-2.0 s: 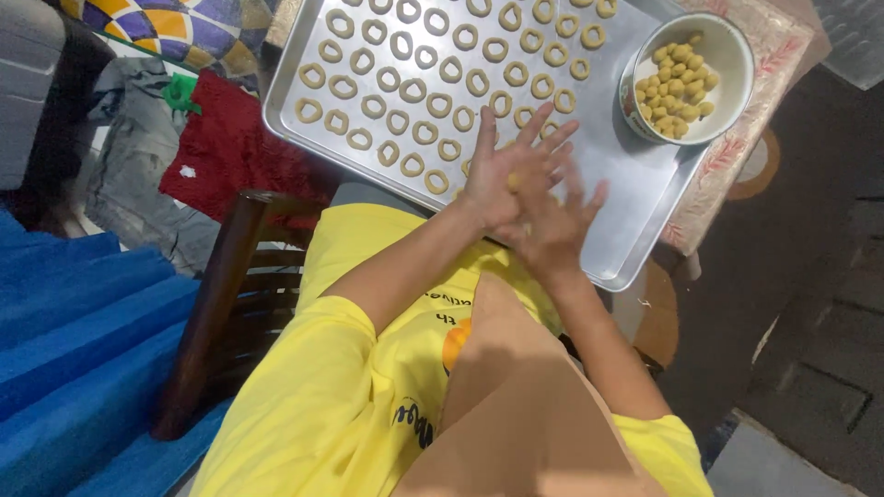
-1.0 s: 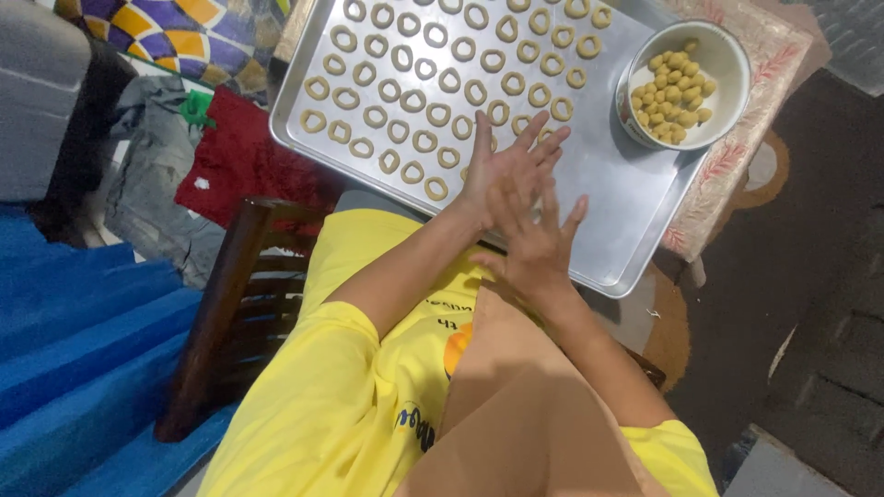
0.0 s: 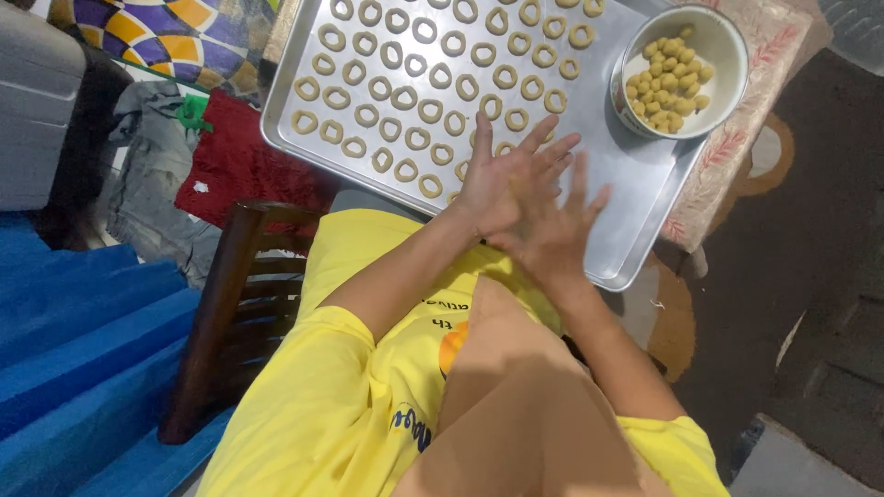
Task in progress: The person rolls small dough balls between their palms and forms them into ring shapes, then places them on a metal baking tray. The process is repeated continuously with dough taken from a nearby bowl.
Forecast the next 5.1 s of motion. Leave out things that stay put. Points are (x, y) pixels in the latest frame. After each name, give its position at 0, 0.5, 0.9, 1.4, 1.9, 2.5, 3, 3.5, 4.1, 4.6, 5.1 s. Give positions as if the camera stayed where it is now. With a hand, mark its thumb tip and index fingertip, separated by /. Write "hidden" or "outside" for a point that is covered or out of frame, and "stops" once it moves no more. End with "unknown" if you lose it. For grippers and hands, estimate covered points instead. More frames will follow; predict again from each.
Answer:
left hand: (477, 114)/(553, 115) (477, 115)/(553, 120) (478, 118)/(550, 122) (473, 116)/(543, 122) (472, 117)/(542, 125) (475, 116)/(544, 122) (478, 120)/(555, 128) (481, 120)/(551, 126) (479, 117)/(551, 123) (478, 126)/(550, 132) (476, 116)/(547, 119)
right hand: (483, 244)/(519, 171) (490, 235)/(532, 155) (480, 252)/(515, 172) (474, 255)/(501, 177) (472, 266)/(485, 189) (464, 278)/(482, 193) (502, 235)/(541, 151) (471, 272)/(487, 186) (475, 271)/(492, 181) (492, 249)/(518, 161) (472, 274)/(484, 184)

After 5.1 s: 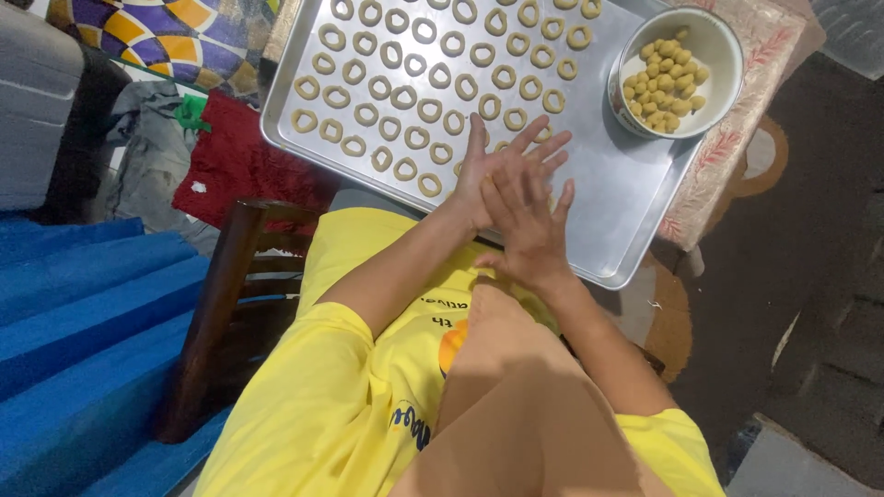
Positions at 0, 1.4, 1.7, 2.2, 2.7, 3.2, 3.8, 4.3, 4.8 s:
yellow dough piece: hidden hidden hidden hidden hidden hidden hidden (525, 141) (518, 166)
left hand: (474, 114)/(545, 117) (554, 163)/(549, 162) (553, 161)/(551, 152) (555, 163)/(553, 158) (552, 158)/(552, 154) (508, 136)/(509, 127) (471, 126)/(479, 118) (498, 89)/(548, 92) (470, 103)/(538, 98)
right hand: (471, 271)/(482, 182) (562, 196)/(562, 192) (579, 179)/(590, 183) (568, 177)/(572, 174) (566, 170)/(570, 166) (602, 158)/(604, 150) (625, 97)/(618, 98) (543, 144)/(542, 125) (499, 216)/(527, 146)

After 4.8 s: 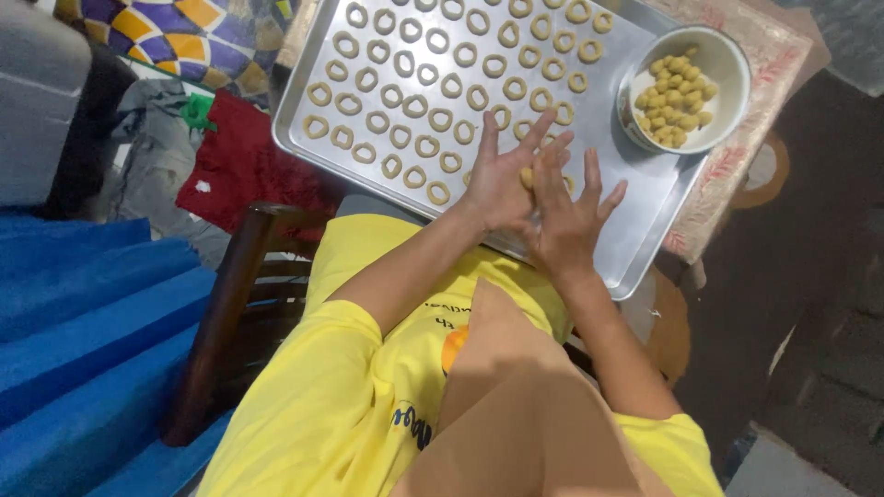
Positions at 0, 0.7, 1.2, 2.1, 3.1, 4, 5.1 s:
yellow dough piece: (528, 177) hidden hidden hidden (535, 190) (532, 195) hidden
left hand: (481, 113)/(549, 110) (479, 110)/(556, 107) (481, 109)/(554, 103) (481, 116)/(555, 116) (492, 126)/(565, 133) stops
right hand: (508, 227)/(537, 158) (480, 269)/(496, 194) (475, 274)/(494, 191) (487, 255)/(515, 178) (506, 239)/(542, 162) (504, 239)/(542, 165) (485, 268)/(505, 184)

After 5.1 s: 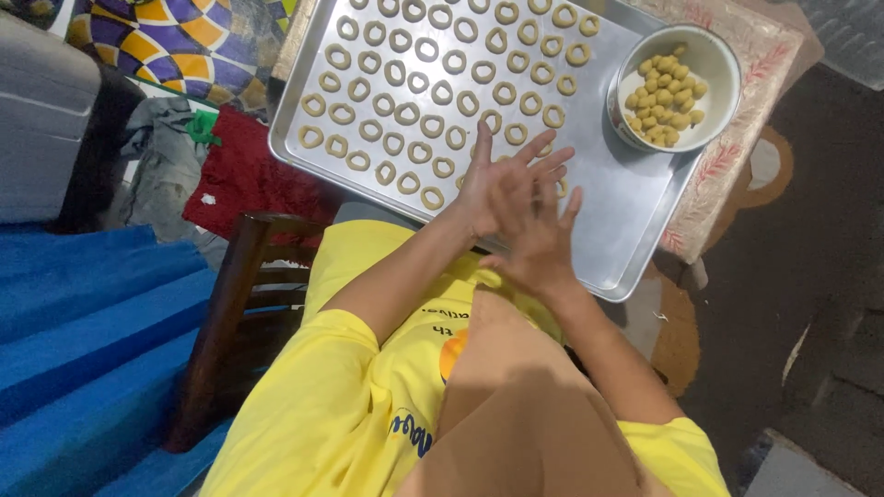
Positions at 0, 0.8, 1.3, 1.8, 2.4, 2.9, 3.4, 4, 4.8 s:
yellow dough piece: hidden (517, 184) (529, 195) (542, 206) (575, 152) (569, 166) (573, 152) (571, 141) (565, 152)
left hand: (479, 121)/(551, 131) (479, 127)/(555, 136) (477, 124)/(548, 130) (522, 142)/(583, 157) (575, 152)/(572, 143) (559, 144)/(557, 135) (566, 145)/(561, 134) (563, 140)/(556, 132) (496, 152)/(497, 142)
right hand: (475, 269)/(492, 185) (494, 239)/(523, 162) (474, 255)/(497, 179) (542, 192)/(548, 190) (567, 181)/(573, 165) (576, 174)/(574, 165) (578, 154)/(585, 154) (573, 147)/(578, 139) (654, 120)/(655, 110)

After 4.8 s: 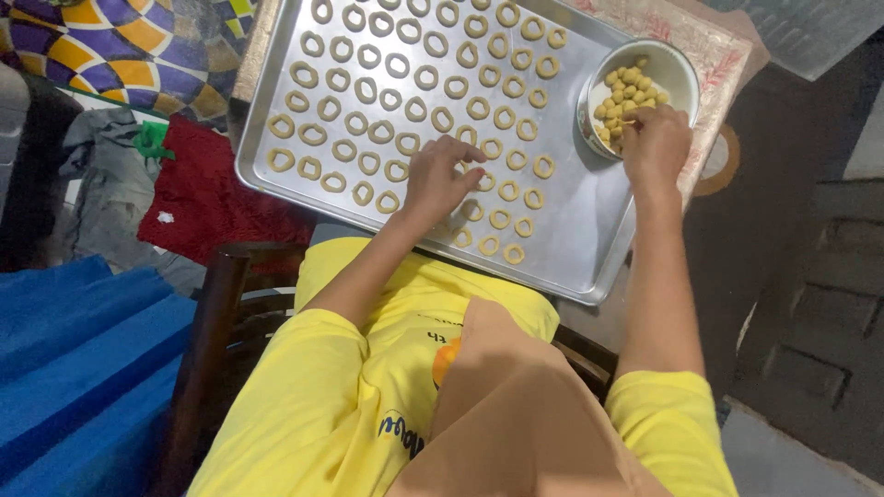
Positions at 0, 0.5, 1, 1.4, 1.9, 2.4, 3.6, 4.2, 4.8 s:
yellow dough piece: hidden (629, 99) (502, 192) (503, 198) (504, 206) (505, 214) (491, 217) hidden hidden
left hand: (481, 174)/(482, 163) (478, 143)/(506, 136) (447, 133)/(520, 124) (444, 134)/(516, 118) (441, 132)/(515, 117) (445, 144)/(523, 132) (439, 145)/(520, 142) stops
right hand: (628, 132)/(628, 123) (624, 105)/(635, 98) (480, 248)/(504, 177) (465, 282)/(491, 201) (468, 296)/(479, 217) (480, 273)/(511, 186) (466, 279)/(489, 202) (471, 285)/(486, 202) (468, 287)/(481, 201)

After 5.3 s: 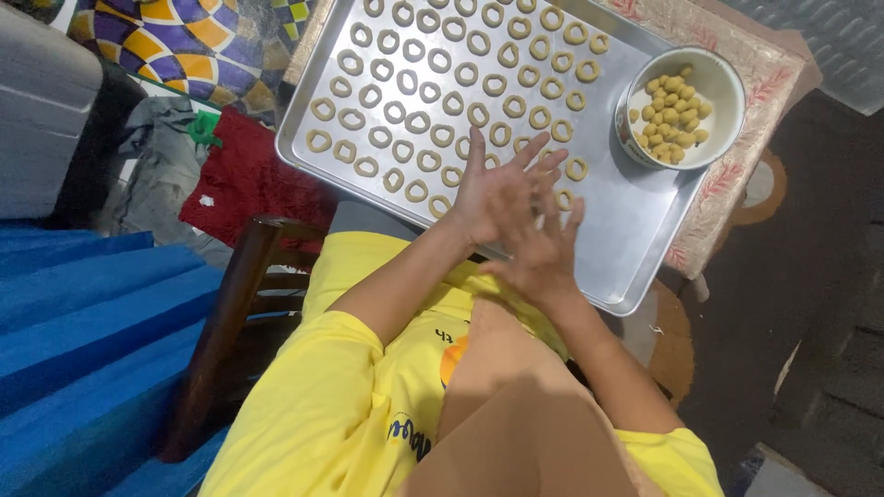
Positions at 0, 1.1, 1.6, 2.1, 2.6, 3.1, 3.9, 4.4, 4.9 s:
yellow dough piece: hidden hidden (516, 206) (510, 206) (504, 206) (528, 198) (566, 185) (572, 168) (589, 151)
left hand: (471, 129)/(544, 134) (480, 133)/(551, 141) (481, 139)/(555, 149) (480, 136)/(548, 144) (481, 142)/(554, 150) (481, 136)/(552, 145) (564, 193)/(565, 186) (576, 145)/(573, 144) (579, 122)/(576, 116)
right hand: (474, 270)/(493, 196) (473, 277)/(492, 193) (496, 248)/(522, 175) (467, 289)/(485, 200) (488, 268)/(506, 189) (481, 273)/(497, 195) (585, 192)/(567, 173) (571, 184)/(573, 174) (600, 153)/(601, 145)

